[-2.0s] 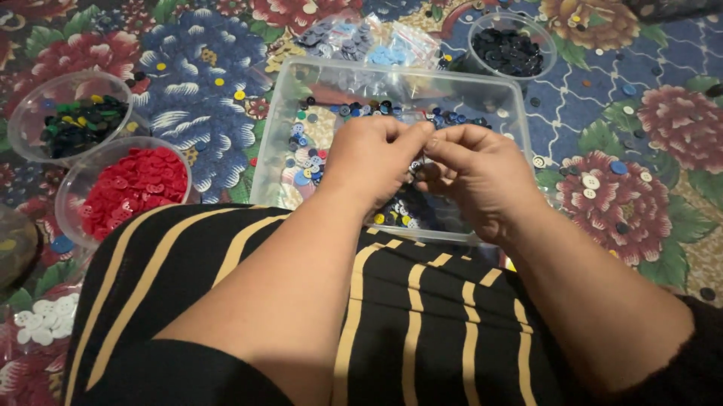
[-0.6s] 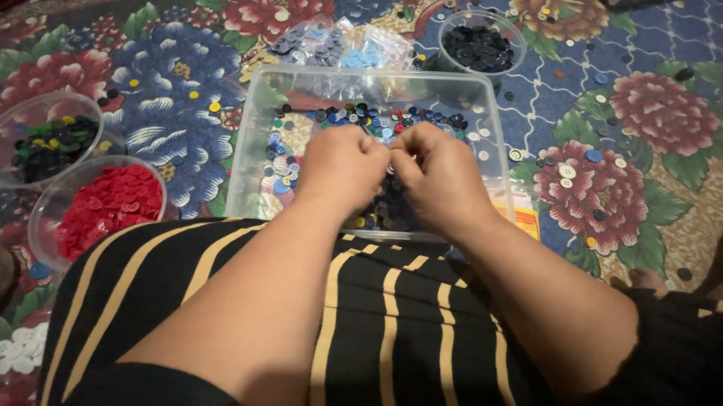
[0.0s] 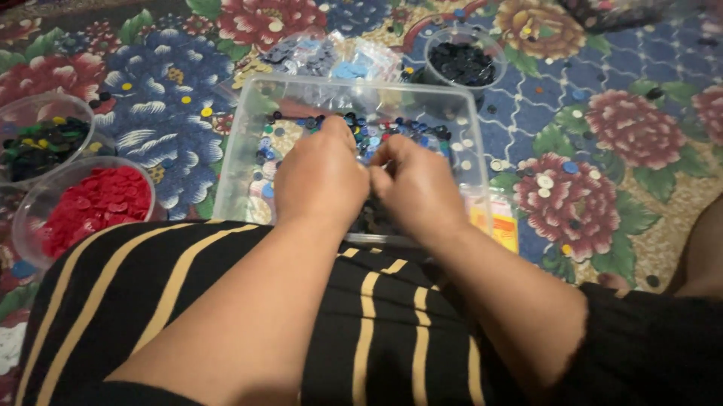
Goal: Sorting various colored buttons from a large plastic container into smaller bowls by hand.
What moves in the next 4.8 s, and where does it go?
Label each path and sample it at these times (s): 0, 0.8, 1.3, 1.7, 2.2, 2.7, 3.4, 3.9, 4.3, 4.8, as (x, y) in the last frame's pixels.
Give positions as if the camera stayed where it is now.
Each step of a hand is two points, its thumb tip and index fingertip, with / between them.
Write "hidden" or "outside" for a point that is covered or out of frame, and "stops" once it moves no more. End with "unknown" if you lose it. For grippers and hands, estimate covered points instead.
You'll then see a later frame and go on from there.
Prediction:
small clear zip bag of buttons: (368, 167) (390, 165) (351, 138) (342, 139) (346, 137) (354, 136) (337, 132) (339, 130) (343, 134) (351, 122)
small lavender-grey button: hidden hidden hidden hidden (404, 132) (359, 131) hidden hidden hidden hidden
left hand: (352, 163)/(345, 162) (390, 182)/(390, 127) (352, 153)/(339, 111) (347, 158)/(337, 123) (344, 154)/(341, 120) (345, 164)/(347, 121) (319, 152)/(328, 134) (323, 145)/(334, 139) (332, 148)/(341, 143) (329, 148)/(339, 134)
right hand: (375, 176)/(375, 171) (392, 156)/(395, 155) (418, 144)/(416, 137) (397, 155)/(393, 145) (416, 110)/(407, 130) (368, 133)/(366, 133) (375, 146)/(375, 139) (373, 127)/(379, 129) (344, 139)/(351, 152) (361, 108)/(356, 129)

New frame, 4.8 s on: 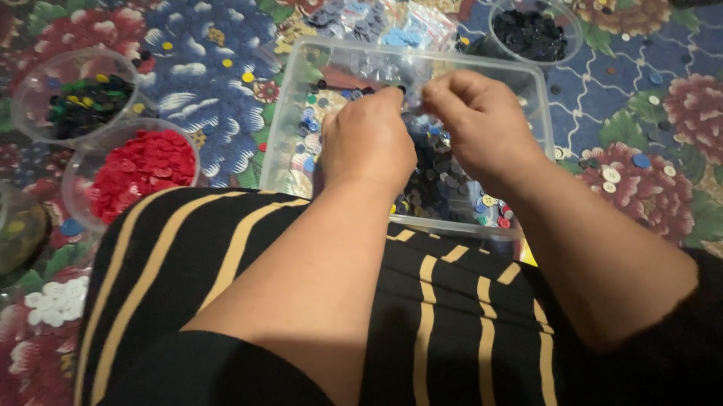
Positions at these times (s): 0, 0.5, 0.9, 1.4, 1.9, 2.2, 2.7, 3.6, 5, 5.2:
small clear zip bag of buttons: (411, 104) (378, 117) (381, 119) (359, 107) (359, 112) (369, 117) (353, 110) (352, 112) (354, 117) (353, 119)
left hand: (386, 131)/(395, 116) (381, 148)/(363, 135) (377, 137)/(375, 117) (357, 123)/(351, 105) (359, 125)/(352, 117) (359, 131)/(362, 116) (350, 131)/(343, 110) (348, 133)/(344, 115) (340, 133)/(339, 124) (346, 128)/(337, 122)
right hand: (426, 88)/(417, 111) (385, 133)/(386, 146) (399, 120)/(387, 122) (424, 178)/(423, 153) (392, 175)/(390, 167) (397, 111)/(404, 111) (397, 144)/(392, 131) (393, 102)/(386, 97) (379, 148)/(369, 143) (392, 139)/(388, 135)

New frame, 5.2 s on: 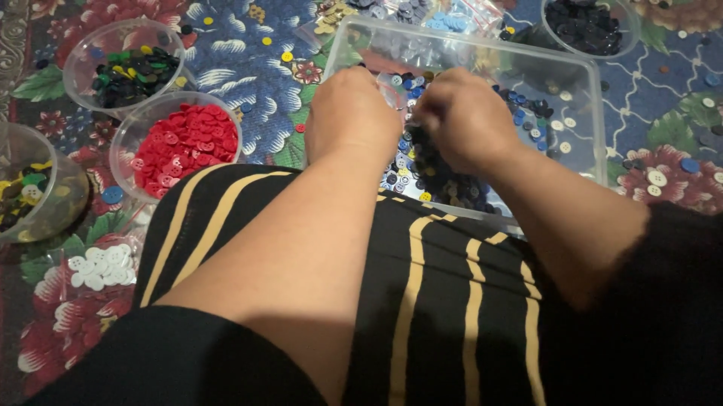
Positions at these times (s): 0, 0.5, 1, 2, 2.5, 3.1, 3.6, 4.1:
small clear zip bag of buttons: (391, 96) (390, 87) (384, 85) (408, 105) (402, 102) (405, 104) (403, 106) (402, 96)
left hand: (383, 104)/(374, 98) (392, 107)/(375, 94) (383, 103)/(372, 92) (399, 123)/(396, 110) (399, 123)/(391, 107) (399, 121)/(392, 109) (402, 122)/(389, 107) (401, 117)/(391, 93)
right hand: (429, 120)/(425, 115) (428, 79)/(420, 78) (409, 150)/(416, 141) (428, 80)/(429, 80) (467, 120)/(468, 111) (422, 140)/(422, 130) (431, 103)/(441, 110) (424, 79)/(418, 86)

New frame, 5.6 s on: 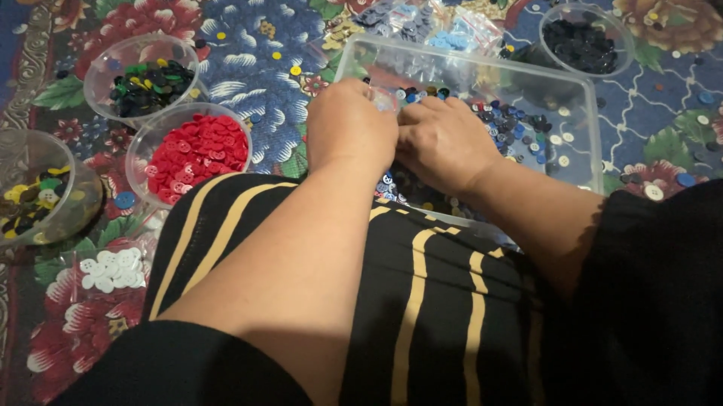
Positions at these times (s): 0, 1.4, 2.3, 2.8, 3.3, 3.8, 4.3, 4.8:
small clear zip bag of buttons: (384, 101) (393, 101) (371, 91) (375, 90) (362, 96) (371, 98) (382, 108) (389, 117)
left hand: (381, 115)/(373, 115) (386, 129)/(383, 107) (370, 108)/(366, 100) (369, 108)/(366, 87) (368, 114)/(351, 104) (361, 117)/(362, 107) (358, 131)/(364, 135) (377, 143)/(380, 135)
right hand: (394, 150)/(411, 149) (411, 87)/(405, 91) (413, 128)/(416, 129) (422, 76)/(416, 81) (388, 163)/(389, 150) (410, 164)/(406, 150) (411, 154)/(408, 144) (411, 101)/(413, 105)

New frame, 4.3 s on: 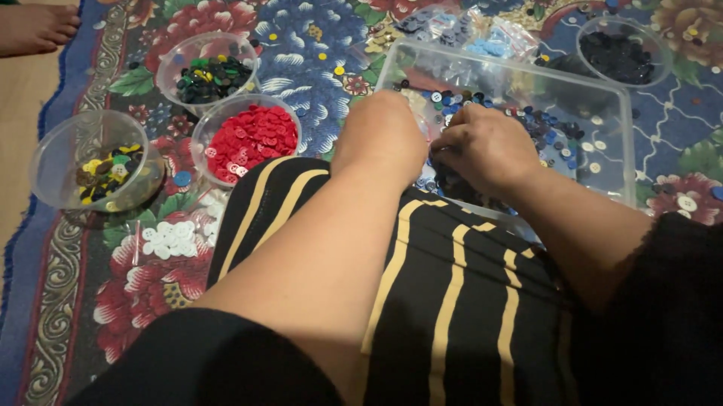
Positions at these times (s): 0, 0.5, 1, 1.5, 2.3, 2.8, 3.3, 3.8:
small clear zip bag of buttons: (419, 112) (425, 120) (405, 103) (402, 105) (408, 108) (412, 113) (399, 101) (394, 98)
left hand: (395, 132)/(400, 136) (412, 145)/(415, 137) (394, 118)/(394, 104) (394, 119)/(392, 108) (396, 126)/(399, 112) (405, 130)/(406, 115) (401, 114)/(389, 104) (392, 116)/(385, 100)
right hand: (442, 158)/(439, 148) (448, 106)/(451, 109) (451, 145)/(454, 138) (425, 159)/(432, 146) (426, 170)/(427, 159) (452, 88)/(453, 91) (451, 88)/(446, 90) (406, 164)/(401, 157)

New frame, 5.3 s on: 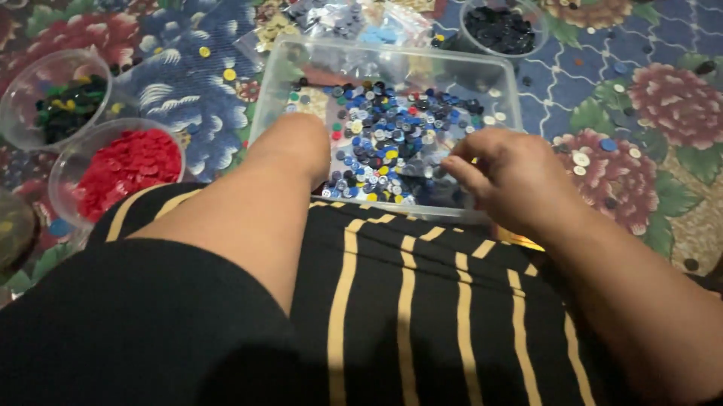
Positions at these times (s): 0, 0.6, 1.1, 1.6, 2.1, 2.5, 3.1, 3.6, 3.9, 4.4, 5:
small clear zip bag of buttons: (435, 169) (428, 164) (426, 181) (424, 190) (424, 187) (420, 184) (433, 182) (421, 133) (371, 105) (359, 112) (323, 116)
left hand: (310, 161)/(312, 154) (389, 125)/(389, 125) (416, 166)/(408, 173) (409, 181)/(393, 169) (343, 127)/(355, 121) (334, 128)/(330, 131) (411, 153)/(404, 164) (420, 157)/(412, 112) (380, 173)/(356, 112) (360, 132)/(362, 112) (337, 123)/(324, 111)
right hand: (450, 168)/(457, 171) (462, 170)/(447, 170) (443, 179)/(441, 176) (437, 191)/(441, 185) (438, 185)/(445, 185) (442, 179)/(447, 177) (440, 183)/(441, 174) (445, 146)/(444, 137) (388, 118)/(388, 119) (371, 116)/(370, 121) (369, 92)/(363, 88)

